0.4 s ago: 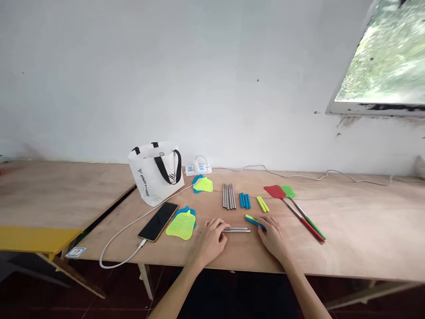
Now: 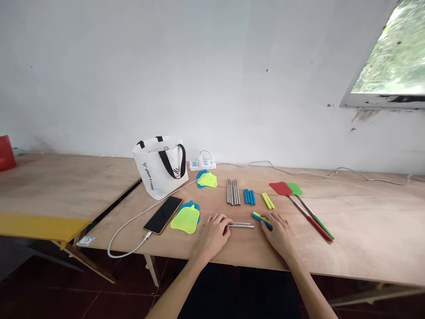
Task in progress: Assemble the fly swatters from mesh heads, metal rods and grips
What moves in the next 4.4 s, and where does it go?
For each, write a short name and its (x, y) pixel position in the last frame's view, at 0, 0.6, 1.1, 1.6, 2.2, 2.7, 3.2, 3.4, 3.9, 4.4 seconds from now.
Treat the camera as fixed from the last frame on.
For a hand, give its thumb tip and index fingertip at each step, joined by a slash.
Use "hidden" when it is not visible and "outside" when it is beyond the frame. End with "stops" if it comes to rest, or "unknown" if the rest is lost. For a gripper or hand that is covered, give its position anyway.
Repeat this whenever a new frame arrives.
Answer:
blue grip: (262, 221) (256, 217) (254, 218) (257, 220) (260, 223) (260, 223) (259, 225) (252, 229) (248, 231) (248, 232)
telescopic metal rod: (234, 226) (232, 225) (230, 226) (231, 225) (232, 230) (230, 228) (231, 229) (229, 230) stops
left hand: (226, 228)/(233, 226) (224, 227)/(232, 225) (224, 229)/(234, 225) (224, 228)/(236, 223) (233, 229)/(231, 231) stops
right hand: (263, 221)/(260, 217) (256, 224)/(251, 222) (251, 227)/(244, 225) (255, 223)/(249, 220) (259, 222)/(259, 221) (262, 223)/(260, 221) (260, 224)/(256, 224) (254, 228)/(249, 228) (249, 230)/(245, 232) (256, 223)/(252, 222)

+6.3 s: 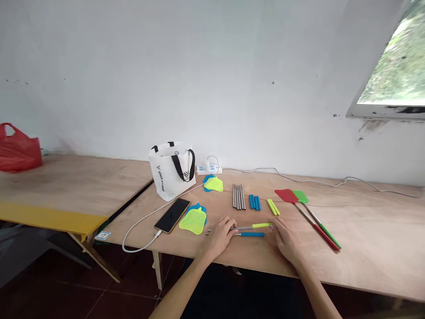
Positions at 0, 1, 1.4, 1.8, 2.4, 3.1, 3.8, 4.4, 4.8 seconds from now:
yellow mesh swatter head: (193, 222) (193, 222) (193, 222) (193, 222) (193, 222) (193, 222) (196, 219) (200, 223) (205, 219)
yellow grip: (262, 225) (250, 231) (247, 224) (251, 223) (249, 226) (249, 227) (253, 229) (254, 231) (254, 233)
telescopic metal rod: (239, 229) (234, 229) (232, 224) (233, 222) (230, 224) (230, 223) (231, 224) (231, 224) (235, 221)
left hand: (237, 230)/(237, 231) (241, 236)/(241, 234) (235, 234)/(242, 230) (231, 228)/(238, 226) (237, 231)/(239, 234) (237, 231)/(239, 234) (203, 226)/(201, 215) (204, 231)/(196, 209) (207, 227)/(202, 208)
right hand: (273, 226)/(266, 223) (254, 230)/(250, 229) (250, 234)/(246, 229) (255, 230)/(251, 227) (253, 231)/(251, 235) (253, 231)/(252, 236) (251, 234)/(246, 231) (241, 237)/(238, 237) (245, 233)/(242, 231)

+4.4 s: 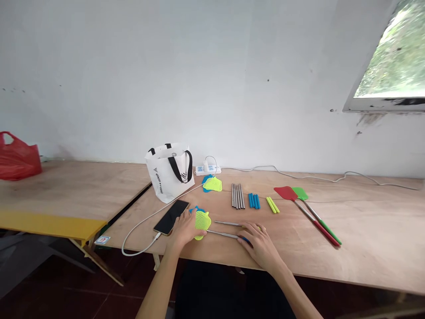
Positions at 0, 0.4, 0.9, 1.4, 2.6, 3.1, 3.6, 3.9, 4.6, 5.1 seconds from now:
yellow mesh swatter head: (199, 224) (203, 220) (202, 207) (210, 209) (210, 209) (217, 223) (223, 224) (223, 227) (211, 209) (211, 209)
blue grip: (247, 240) (251, 237) (252, 238) (253, 239) (253, 239) (253, 239) (253, 239) (253, 239) (253, 239) (264, 241)
yellow grip: (253, 230) (254, 232) (254, 234) hidden hidden (280, 247) (283, 245) (288, 246) (272, 235) (260, 229)
telescopic metal rod: (225, 234) (229, 227) (235, 229) (234, 228) (234, 228) (234, 228) (234, 228) (234, 228) (234, 228) (226, 238)
telescopic metal rod: (230, 223) (234, 221) (233, 226) (237, 219) (238, 223) (242, 233) (245, 233) (247, 235) (235, 219) (237, 220)
left hand: (203, 232)/(195, 210) (207, 227)/(201, 209) (203, 209)/(202, 200) (212, 203)/(211, 201) (214, 205)/(212, 201) (226, 221)/(224, 219) (235, 228)/(233, 228) (236, 225)/(236, 224) (201, 200)/(188, 194) (201, 222)/(194, 205)
right hand: (240, 237)/(237, 236) (244, 233)/(241, 230) (247, 230)/(247, 233) (254, 231)/(242, 217) (253, 233)/(240, 220) (246, 235)/(241, 232) (251, 235)/(242, 233) (255, 236)/(245, 234) (255, 230)/(242, 220) (241, 237)/(235, 235)

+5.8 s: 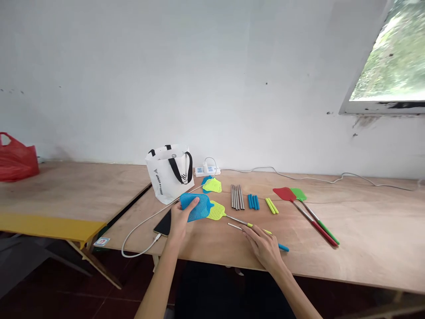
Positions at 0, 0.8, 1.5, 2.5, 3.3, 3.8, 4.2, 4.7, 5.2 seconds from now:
blue mesh swatter head: (196, 207) (220, 220) (224, 223) (209, 219) (210, 222) stops
blue grip: (280, 245) (287, 248) (289, 248) hidden (262, 230) (265, 227) stops
telescopic metal rod: (239, 228) (245, 228) (248, 234) (236, 227) (239, 226) stops
left hand: (199, 198)/(196, 201) (224, 210)/(221, 211) (230, 218)/(221, 222) (212, 210)/(206, 204) (211, 219)/(209, 210) (214, 220)/(211, 209) (212, 217)/(211, 210) stops
right hand: (249, 233)/(241, 226) (251, 232)/(244, 225) (249, 234)/(243, 232) (248, 231)/(246, 228) (259, 231)/(253, 223) (263, 229)/(264, 213) stops

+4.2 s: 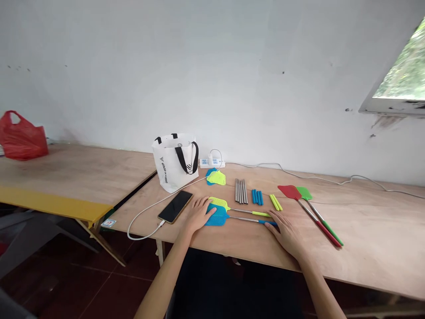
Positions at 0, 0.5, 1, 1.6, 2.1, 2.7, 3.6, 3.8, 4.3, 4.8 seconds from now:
yellow grip: (262, 214) (262, 214) (262, 214) (262, 214) (262, 214) (262, 214) (262, 214) (262, 214) (262, 214) (270, 224)
right hand: (268, 224)/(267, 211) (268, 223)/(266, 211) (267, 223)/(266, 211) (267, 223)/(266, 211) (267, 223)/(266, 211) (267, 223)/(266, 211) (267, 223)/(266, 211) (267, 223)/(266, 211) (267, 223)/(266, 212) (268, 223)/(271, 222)

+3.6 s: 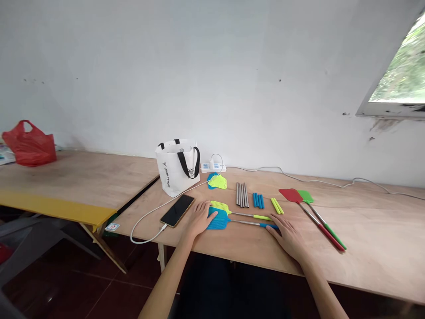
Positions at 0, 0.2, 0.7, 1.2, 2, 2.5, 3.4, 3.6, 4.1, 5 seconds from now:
yellow mesh swatter head: (219, 206) (219, 206) (219, 206) (222, 207) (221, 184) (220, 198) (173, 189) (169, 192) (216, 207) (193, 197)
yellow grip: (263, 217) (263, 217) (263, 217) (268, 224) (275, 214) (285, 218) (304, 226) (305, 230) hidden hidden
telescopic metal rod: (242, 214) (242, 214) (242, 214) (245, 217) (250, 200) (243, 221) (245, 208) (243, 210) (247, 224) (240, 212)
left hand: (216, 212)/(214, 206) (216, 211)/(214, 206) (216, 212)/(214, 206) (215, 211)/(211, 203) (225, 207)/(226, 207) (240, 209)/(248, 220) (197, 188)/(203, 198) (199, 189)/(208, 200) (244, 216)/(256, 222) (216, 197)/(223, 208)
right hand: (268, 226)/(267, 215) (269, 227)/(267, 215) (268, 226)/(267, 216) (269, 227)/(273, 226) (278, 217)/(278, 219) (247, 229)/(244, 227) (291, 222)/(292, 227) (291, 225)/(292, 230) (253, 229)/(250, 235) (265, 222)/(263, 226)

